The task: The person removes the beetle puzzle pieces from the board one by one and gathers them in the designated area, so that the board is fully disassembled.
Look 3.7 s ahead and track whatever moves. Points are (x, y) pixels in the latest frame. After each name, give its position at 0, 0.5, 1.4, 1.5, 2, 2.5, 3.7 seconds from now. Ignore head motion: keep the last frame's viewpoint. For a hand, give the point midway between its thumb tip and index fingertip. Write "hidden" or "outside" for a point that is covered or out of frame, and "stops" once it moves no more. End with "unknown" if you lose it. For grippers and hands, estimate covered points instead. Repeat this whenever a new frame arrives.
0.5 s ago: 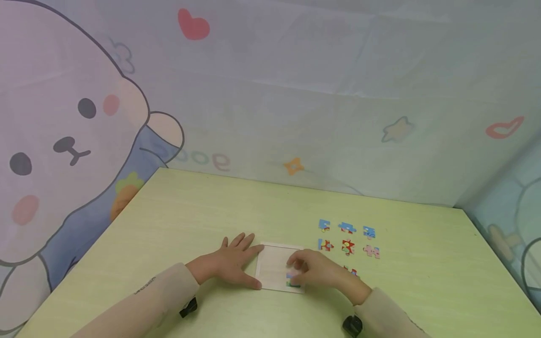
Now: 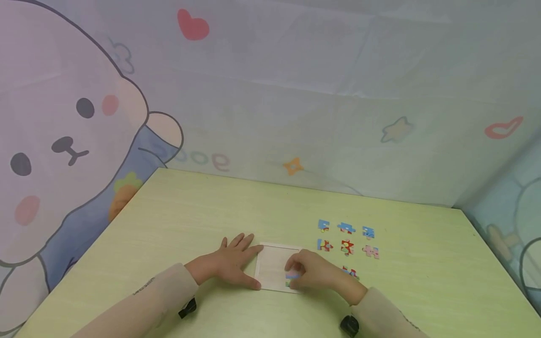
blue, green and pink corner puzzle piece: (292, 279) (292, 279) (292, 279) (292, 278) (305, 273) (329, 270) (372, 276)
right hand: (287, 272) (287, 274) (288, 267) (289, 266) (301, 261) (322, 260) (363, 266)

